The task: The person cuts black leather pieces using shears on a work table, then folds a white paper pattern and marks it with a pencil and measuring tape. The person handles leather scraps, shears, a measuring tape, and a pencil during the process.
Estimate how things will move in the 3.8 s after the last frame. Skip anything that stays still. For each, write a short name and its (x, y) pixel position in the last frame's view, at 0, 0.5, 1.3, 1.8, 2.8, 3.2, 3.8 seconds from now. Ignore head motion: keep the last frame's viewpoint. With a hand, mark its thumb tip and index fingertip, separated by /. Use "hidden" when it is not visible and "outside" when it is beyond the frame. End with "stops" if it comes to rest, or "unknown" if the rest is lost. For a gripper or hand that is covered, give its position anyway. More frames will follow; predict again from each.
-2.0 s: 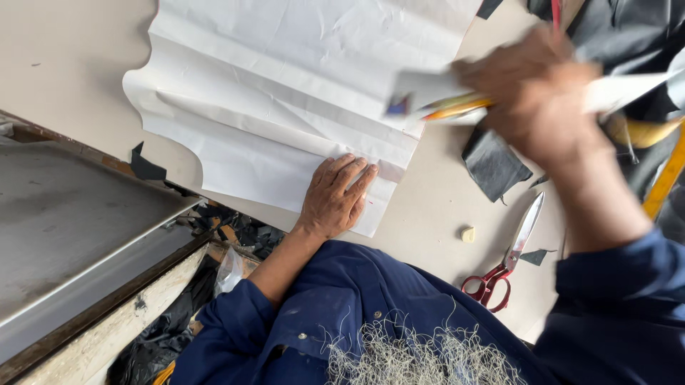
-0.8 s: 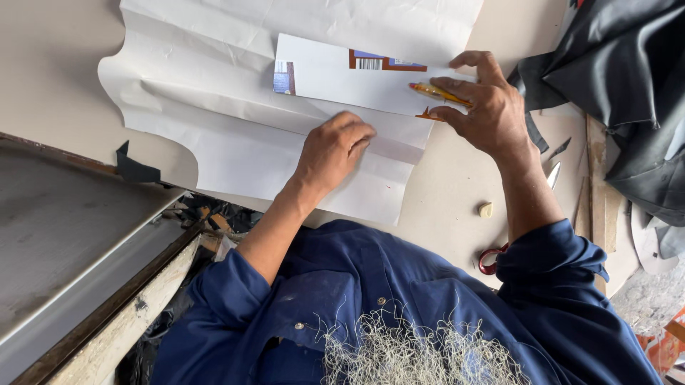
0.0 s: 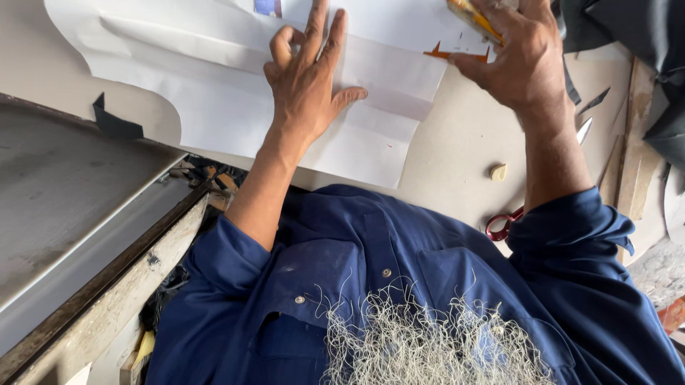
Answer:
white cardboard strip with barcode: (377, 16) (382, 24) (385, 20) (371, 8) (355, 4) (360, 10) (374, 12)
yellow pencil and pen bunch: (477, 18) (478, 28) (486, 28) (420, 41) (343, 25) (430, 71) (463, 29)
left hand: (362, 101)/(341, 19) (364, 101)/(345, 12) (365, 100)/(318, 5) (367, 101)/(309, 0) (363, 99)/(310, 3) (360, 102)/(308, 3) (359, 110)/(293, 8)
right hand: (455, 62)/(476, 4) (452, 65)/(474, 15) (464, 65)/(483, 9) (421, 46)/(416, 30) (351, 29)/(349, 16) (431, 73)/(437, 64) (443, 70)/(478, 31)

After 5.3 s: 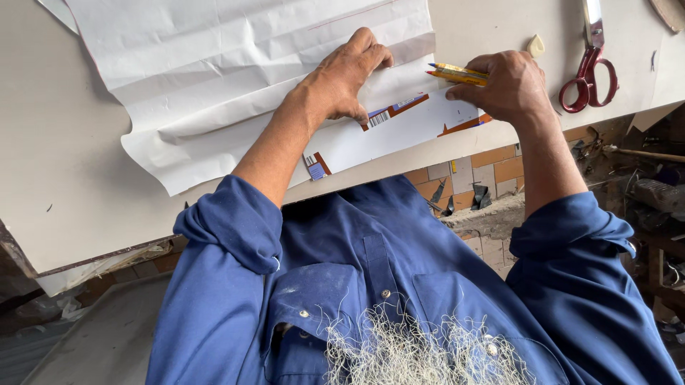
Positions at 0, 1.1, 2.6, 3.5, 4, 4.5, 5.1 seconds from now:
white cardboard strip with barcode: (398, 130) (390, 130) (385, 129) (392, 126) (393, 127) (393, 129) (384, 122)
yellow pencil and pen bunch: (462, 75) (460, 77) (429, 121) (476, 116) (475, 117) (470, 121) (338, 105)
left hand: (364, 129)/(388, 65) (367, 127)/(388, 67) (331, 173)/(323, 145) (337, 168)/(327, 142) (337, 169)/(327, 142) (343, 153)/(328, 126) (371, 184)/(361, 135)
right hand: (450, 96)/(470, 73) (446, 100)/(471, 58) (413, 129)/(424, 105) (449, 135)/(469, 102) (450, 133)/(467, 102) (452, 128)/(464, 106) (348, 108)/(344, 106)

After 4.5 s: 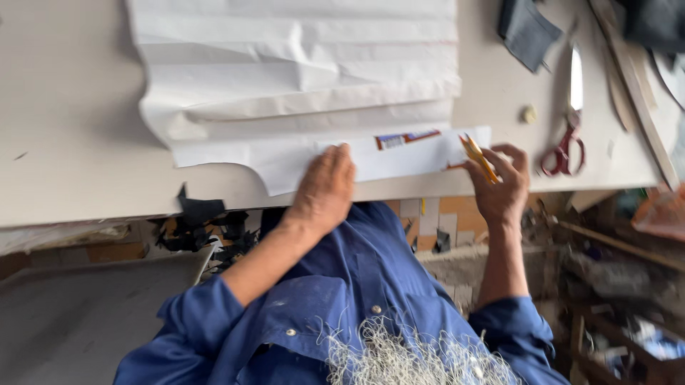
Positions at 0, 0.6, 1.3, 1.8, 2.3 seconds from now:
yellow pencil and pen bunch: (478, 159) (363, 122) (429, 109) (414, 118) (454, 121)
left hand: (356, 168)/(347, 140) (376, 203)/(376, 154) (372, 152)/(370, 100) (375, 151)/(363, 92) (371, 147)/(364, 94)
right hand: (460, 162)/(475, 145) (372, 126)/(369, 124) (439, 114)/(439, 83) (420, 124)/(426, 87) (455, 117)/(463, 96)

